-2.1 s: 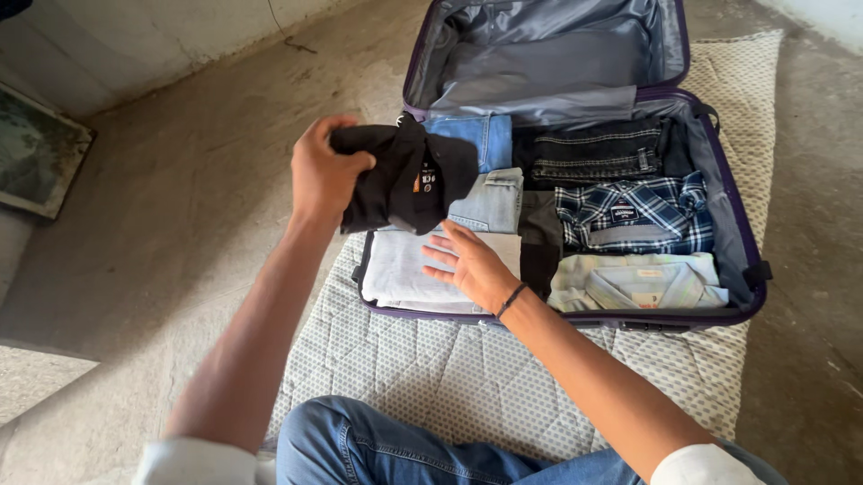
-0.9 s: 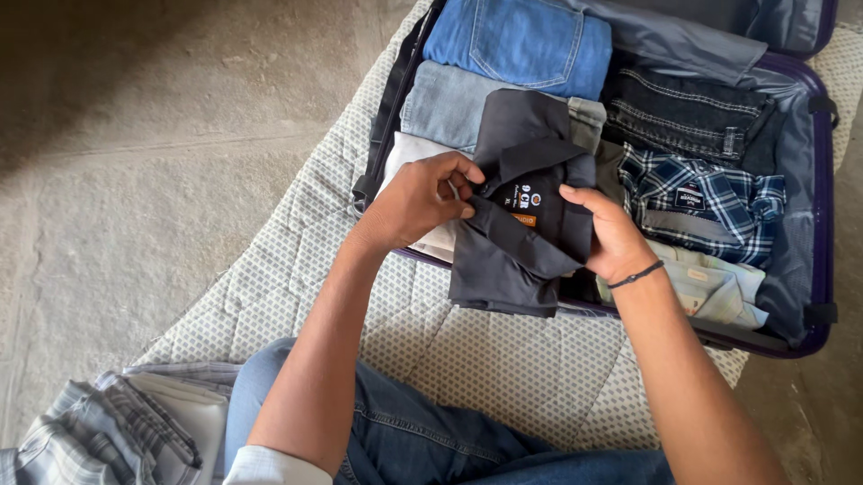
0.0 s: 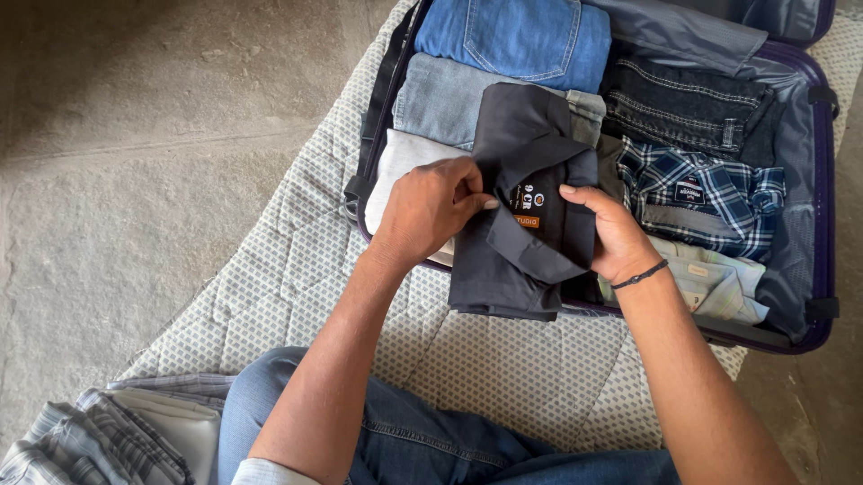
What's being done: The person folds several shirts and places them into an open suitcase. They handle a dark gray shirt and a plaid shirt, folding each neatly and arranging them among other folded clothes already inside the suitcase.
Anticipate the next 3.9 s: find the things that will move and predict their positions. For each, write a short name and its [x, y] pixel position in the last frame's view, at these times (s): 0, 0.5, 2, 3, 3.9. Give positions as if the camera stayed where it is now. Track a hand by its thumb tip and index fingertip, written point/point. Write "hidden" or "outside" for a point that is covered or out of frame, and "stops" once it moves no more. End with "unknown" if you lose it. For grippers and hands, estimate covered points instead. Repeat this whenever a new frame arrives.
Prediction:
dark gray collared shirt: [520, 203] [520, 202] [522, 207] [537, 195] [525, 207]
left hand: [492, 205]/[470, 194] [495, 213]/[487, 197] [510, 225]/[481, 175] [509, 202]/[493, 143] [513, 223]/[509, 174]
right hand: [567, 189]/[542, 186] [567, 188]/[544, 189] [561, 188]/[541, 187] [539, 206]/[544, 170] [542, 198]/[539, 180]

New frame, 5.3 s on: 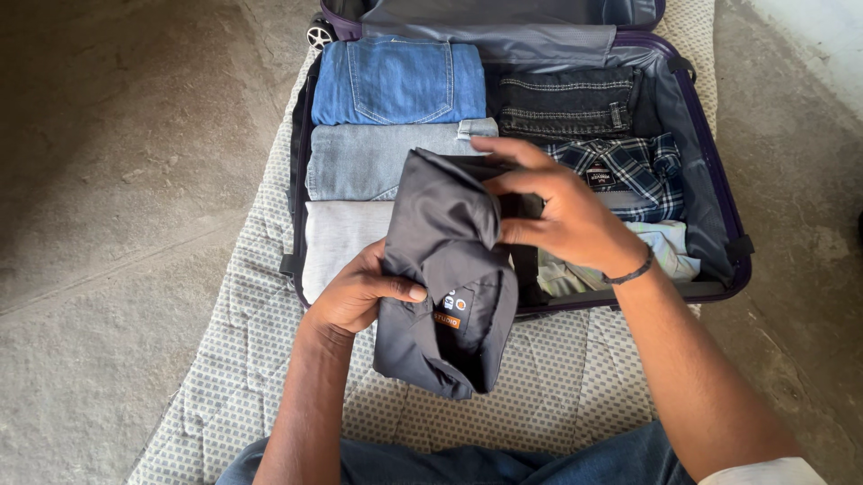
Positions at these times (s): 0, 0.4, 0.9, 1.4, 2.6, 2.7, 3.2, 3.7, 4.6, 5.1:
dark gray collared shirt: [448, 273] [448, 272] [449, 272] [448, 272] [430, 244] [432, 241] [384, 202] [370, 193] [590, 229] [587, 255]
left hand: [417, 297]/[432, 244] [418, 298]/[432, 242] [423, 297]/[435, 241] [423, 300]/[436, 241] [410, 266]/[411, 212] [416, 260]/[412, 205] [372, 230]/[365, 191] [361, 232]/[339, 187] [489, 251]/[457, 179] [533, 258]/[535, 227]
right hand: [490, 241]/[481, 204] [495, 199]/[501, 203] [515, 172]/[506, 162] [506, 201]/[499, 188] [468, 241]/[445, 202] [461, 244]/[449, 209] [562, 198]/[454, 178] [468, 220]/[459, 192] [684, 216]/[667, 195] [649, 255]/[661, 233]

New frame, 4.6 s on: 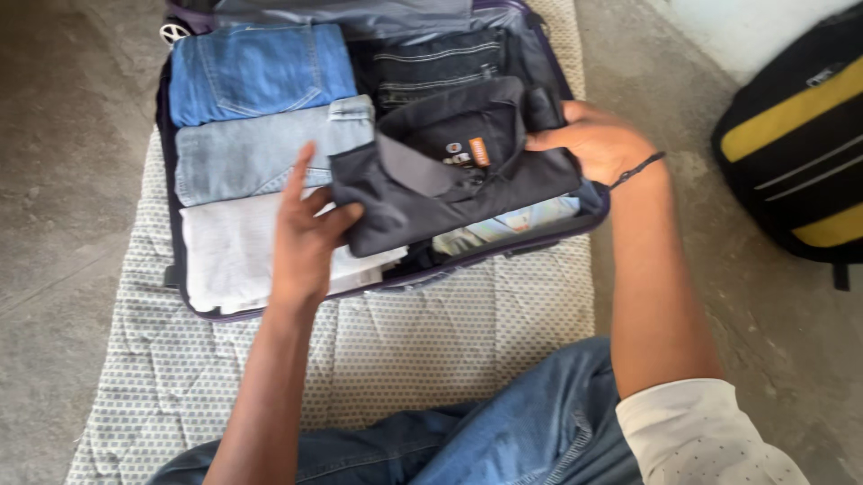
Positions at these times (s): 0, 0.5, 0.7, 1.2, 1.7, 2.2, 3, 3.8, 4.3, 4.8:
dark gray collared shirt: [452, 172] [477, 200] [481, 201] [488, 202] [500, 204] [498, 190] [489, 205] [487, 197] [489, 198] [499, 198]
left hand: [355, 213]/[309, 149] [416, 213]/[414, 182] [415, 228]/[415, 199] [421, 235]/[424, 200] [422, 224]/[402, 172] [412, 226]/[389, 165] [447, 208]/[445, 171] [451, 241]/[436, 206] [448, 212]/[432, 185] [480, 220]/[473, 179]
right hand: [534, 143]/[519, 127] [537, 188]/[546, 166] [555, 176]/[550, 168] [536, 167]/[545, 142] [445, 201]/[440, 175] [434, 229]/[423, 222] [544, 193]/[547, 167] [528, 209]/[536, 190] [528, 193]/[546, 162] [523, 187]/[541, 130]

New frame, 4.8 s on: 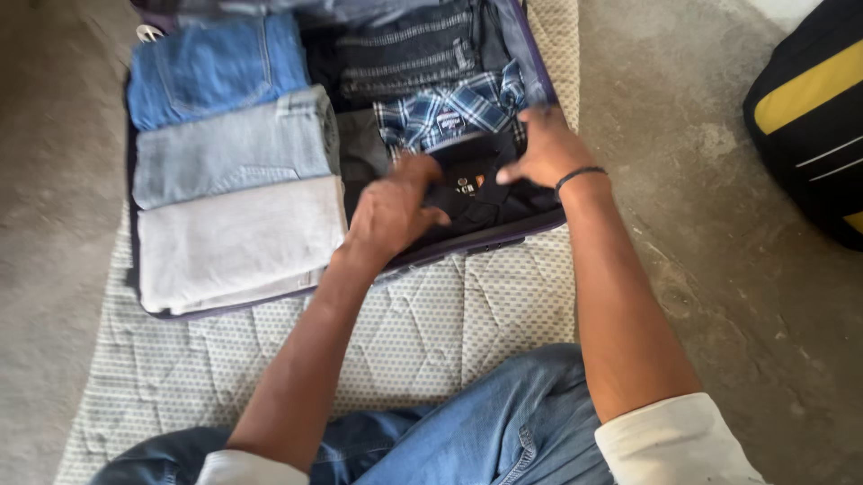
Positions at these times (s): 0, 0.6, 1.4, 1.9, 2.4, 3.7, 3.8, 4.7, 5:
dark gray collared shirt: [469, 191] [465, 203] [476, 211] [474, 219] [476, 221] [467, 217] stops
left hand: [442, 216]/[432, 173] [427, 247]/[440, 219] [446, 231]/[450, 217] [437, 248]/[450, 237] [440, 240]/[444, 228] [444, 202]/[442, 184] [442, 198]/[434, 186] [436, 180]/[427, 167] [428, 200]/[434, 179]
right hand: [504, 179]/[525, 115] [522, 226]/[528, 208] [546, 232]/[536, 211] [550, 214]/[537, 219] [544, 220]/[542, 203] [512, 175]/[511, 166] [502, 176]/[512, 164] [538, 167]/[521, 157] [538, 169]/[520, 164]

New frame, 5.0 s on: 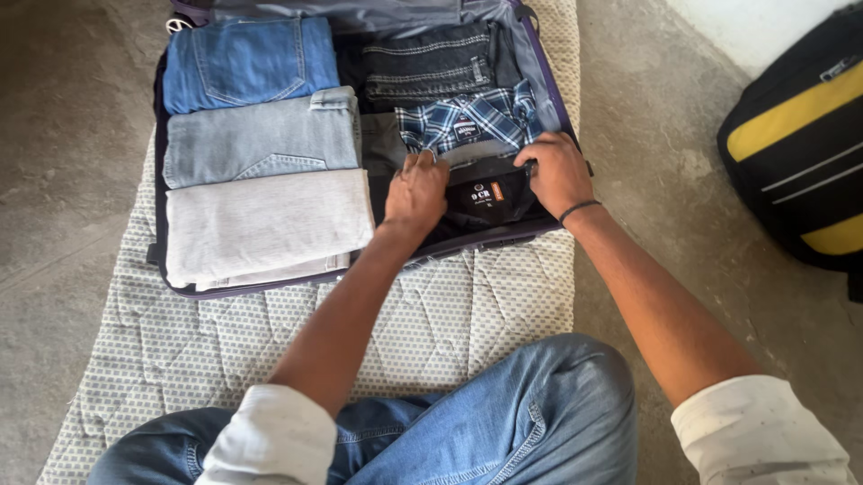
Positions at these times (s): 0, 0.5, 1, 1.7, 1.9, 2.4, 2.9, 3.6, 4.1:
dark gray collared shirt: [480, 199] [480, 204] [478, 201] [446, 212] [446, 212] [446, 212] [446, 212] hidden hidden
left hand: [433, 195]/[439, 175] [433, 202]/[436, 191] [442, 198]/[438, 182] [395, 234]/[389, 192] [395, 259]/[389, 223] [407, 284]/[407, 254] outside outside outside
right hand: [536, 169]/[520, 164] [545, 182]/[519, 167] [512, 182]/[510, 164] [501, 173]/[504, 148] [469, 169]/[480, 129] [463, 168]/[473, 160] [430, 202]/[442, 190] outside outside

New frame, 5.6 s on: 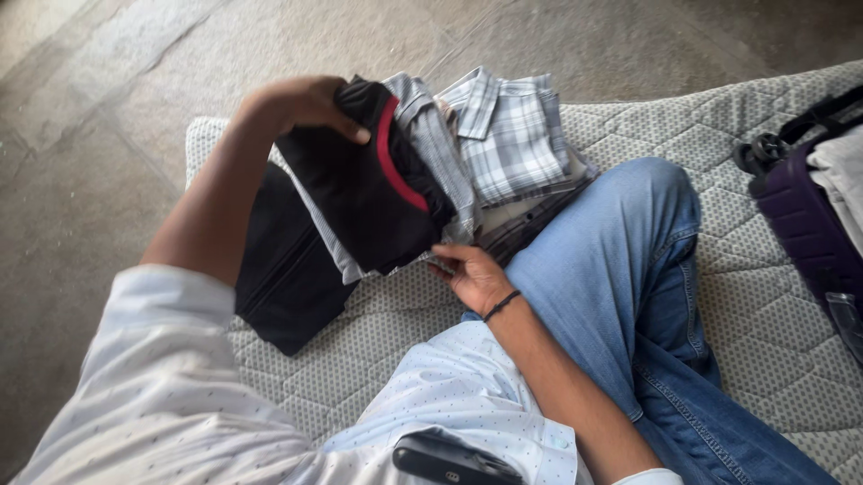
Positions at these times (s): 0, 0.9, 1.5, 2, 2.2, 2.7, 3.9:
stack of folded shirts topped by a black red-collared T-shirt: [371, 178] [371, 203] [401, 232] [388, 248] [321, 205] [280, 225] [288, 218]
left hand: [366, 144]/[357, 109] [362, 155]/[381, 139] [396, 241]/[384, 181] [390, 269]/[360, 209] [268, 177]/[258, 130] [236, 206]/[228, 192] [486, 196]/[494, 159]
right hand: [443, 250]/[443, 245] [438, 265]/[437, 251] [467, 234]/[439, 230] [471, 233]/[437, 223] [459, 183]/[413, 181] [415, 218]/[406, 217] [505, 199]/[494, 197]

